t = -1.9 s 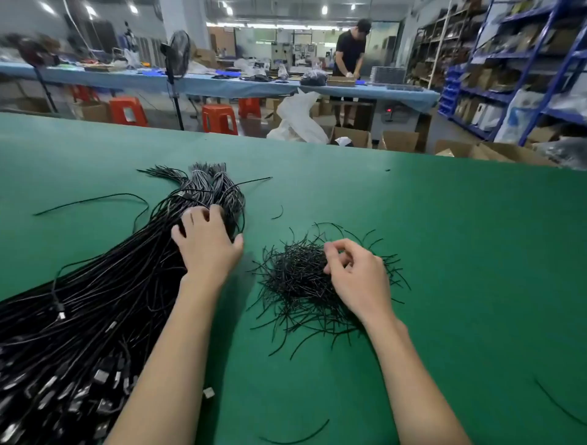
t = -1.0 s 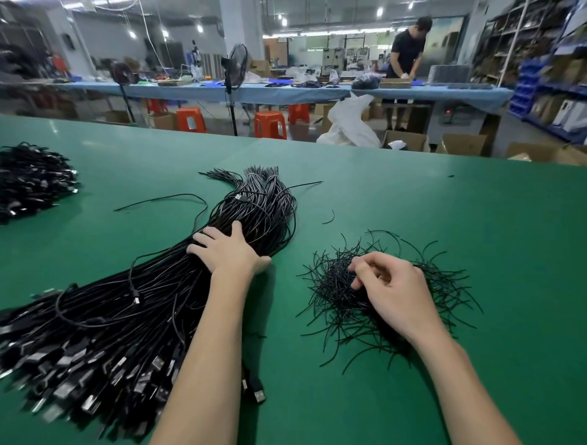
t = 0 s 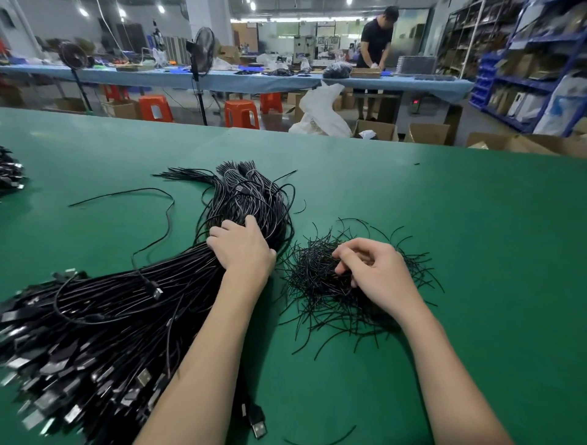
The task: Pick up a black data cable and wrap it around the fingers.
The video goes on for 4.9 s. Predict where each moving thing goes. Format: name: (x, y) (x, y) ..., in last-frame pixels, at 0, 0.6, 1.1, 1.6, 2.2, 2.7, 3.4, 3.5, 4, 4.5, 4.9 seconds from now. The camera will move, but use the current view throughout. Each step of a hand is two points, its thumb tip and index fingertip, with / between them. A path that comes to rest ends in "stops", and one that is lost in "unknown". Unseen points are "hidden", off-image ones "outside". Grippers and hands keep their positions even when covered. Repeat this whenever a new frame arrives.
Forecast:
black USB data cable: hidden hidden (295, 334) (382, 263) (412, 309) (468, 326) (506, 393) (522, 392) (486, 396) (468, 381) (472, 396)
large bundle of black cables: (174, 294) (192, 286) (234, 278) stops
left hand: (269, 248)/(245, 227) (284, 236)/(276, 230) (363, 232)/(351, 246) (383, 261)/(378, 271) (401, 205)/(424, 212) (380, 188)/(398, 191) (414, 192)/(435, 194) (412, 189)/(436, 196) (416, 196)/(461, 218) (395, 206)/(404, 220) (394, 189)/(432, 193)
right hand: (340, 245)/(333, 256) (333, 239)/(331, 248) (356, 225)/(342, 232) (419, 238)/(415, 224) (412, 288)/(399, 274) (492, 273)/(475, 286) (427, 297)/(415, 315) (424, 303)/(417, 320) (398, 302)/(393, 330) (430, 281)/(423, 291) (411, 296)/(405, 314)

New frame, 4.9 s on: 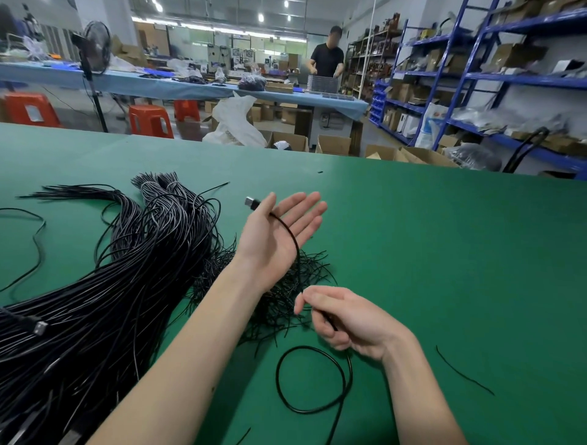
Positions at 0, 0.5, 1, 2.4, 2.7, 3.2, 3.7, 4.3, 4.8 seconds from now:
black USB data cable: (349, 372) (361, 359) (356, 244) (314, 267) (314, 250) (309, 266) (312, 254) (314, 250) (335, 262)
left hand: (280, 195)/(311, 198) (334, 230)/(370, 269) (320, 231)/(350, 259) (326, 237)/(343, 275) (304, 206)/(341, 222) (327, 224)/(364, 268) (319, 219)/(349, 251) (317, 213)/(312, 232) (349, 261)/(333, 281)
right hand: (300, 293)/(295, 310) (318, 297)/(312, 304) (344, 213)/(333, 208) (337, 239)/(342, 261) (319, 256)/(311, 275) (331, 299)/(336, 309) (341, 236)/(328, 245) (322, 276)/(315, 269) (334, 245)/(329, 251)

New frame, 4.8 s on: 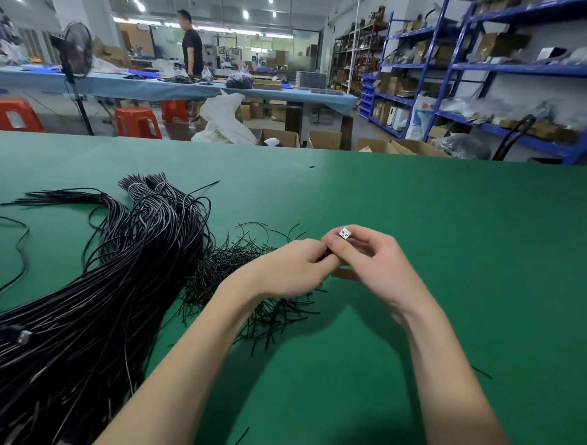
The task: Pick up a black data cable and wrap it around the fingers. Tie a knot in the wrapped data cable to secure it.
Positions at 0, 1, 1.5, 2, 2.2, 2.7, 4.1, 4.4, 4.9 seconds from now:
black USB data cable: (328, 254) (331, 265) (334, 267) (324, 271) (323, 265) (306, 246) (319, 261) (318, 256) (322, 262)
left hand: (342, 252)/(328, 274) (346, 248)/(335, 264) (340, 254)/(327, 265) (331, 259)/(325, 273) (325, 241)/(317, 241) (318, 219)/(323, 225) (332, 271)/(316, 255) (334, 265)/(328, 262) (325, 254)/(328, 265)
right hand: (327, 237)/(322, 244) (341, 246)/(339, 250) (339, 251)/(339, 241) (331, 269)/(329, 267) (336, 262)/(331, 268) (305, 252)/(300, 256) (326, 252)/(323, 259) (334, 249)/(332, 257) (338, 250)/(332, 251)

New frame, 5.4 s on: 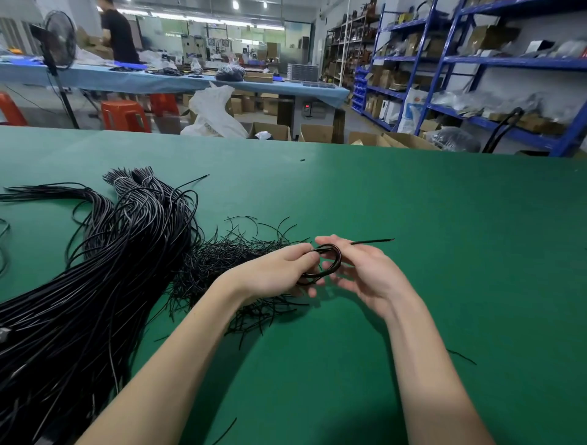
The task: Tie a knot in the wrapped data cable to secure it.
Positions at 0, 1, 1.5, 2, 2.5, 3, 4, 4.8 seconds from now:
black USB data cable: (317, 263) (313, 265) (308, 260) (276, 236) (276, 234) (277, 232) (313, 240) (317, 241)
black twist tie: hidden hidden hidden hidden (293, 287) (303, 281) (315, 236) (315, 238)
left hand: (319, 252)/(323, 267) (318, 249)/(310, 265) (308, 252)/(312, 266) (273, 226)/(272, 241) (271, 224)/(271, 239) (270, 222)/(272, 237) (314, 240)/(315, 256) (314, 248)/(309, 259)
right hand: (329, 237)/(314, 243) (324, 245)/(320, 242) (321, 246)/(319, 243) (275, 298)/(280, 291) (298, 285)/(294, 286) (311, 276)/(304, 279) (315, 242)/(316, 241) (313, 244)/(316, 248)

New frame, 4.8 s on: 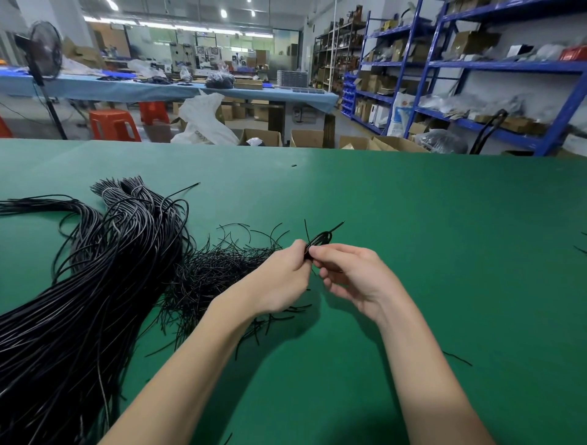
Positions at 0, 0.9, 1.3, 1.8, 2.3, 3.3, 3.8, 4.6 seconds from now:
black USB data cable: (310, 248) (319, 244) (322, 248) (332, 280) (328, 321) (305, 232) (311, 229) (307, 234)
black twist tie: (308, 245) (312, 246) (316, 250) (328, 275) (325, 305) (300, 232) (307, 231) (311, 234)
left hand: (307, 255)/(302, 267) (314, 230)/(311, 255) (314, 229)/(311, 261) (331, 264)/(318, 289) (326, 314)/(316, 335) (299, 234)/(301, 227) (300, 240)/(297, 231) (307, 229)/(309, 231)
right hand: (306, 251)/(309, 255) (317, 258)/(319, 263) (324, 266)/(322, 268) (331, 283)/(325, 279) (325, 305)/(325, 305) (299, 232)/(303, 237) (311, 224)/(310, 242) (316, 234)/(315, 241)

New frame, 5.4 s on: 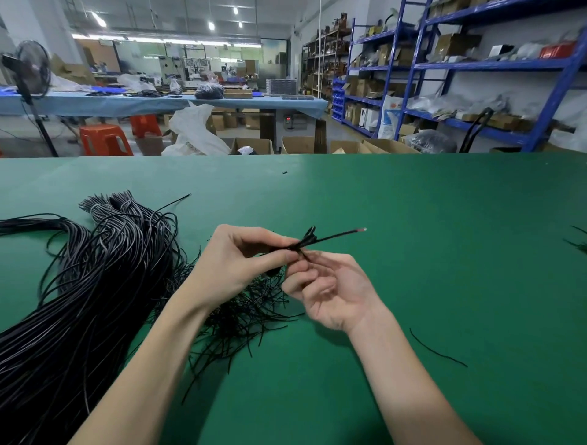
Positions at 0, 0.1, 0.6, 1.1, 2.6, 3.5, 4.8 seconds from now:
black USB data cable: (296, 247) (286, 242) (285, 241) (274, 242) (277, 250) (276, 256) (275, 250)
black twist tie: (301, 251) (293, 244) (291, 240) (283, 241) (285, 249) (278, 262) (283, 251)
left hand: (297, 257)/(299, 238) (290, 249)/(291, 235) (290, 243)/(297, 238) (283, 241)/(283, 236) (285, 248)/(287, 244) (282, 260)/(285, 258) (283, 250)/(283, 248)
right hand: (294, 259)/(292, 259) (286, 250)/(285, 259) (297, 236)/(297, 240) (293, 241)/(288, 246) (293, 245)/(287, 259) (277, 263)/(284, 263) (286, 252)/(285, 258)

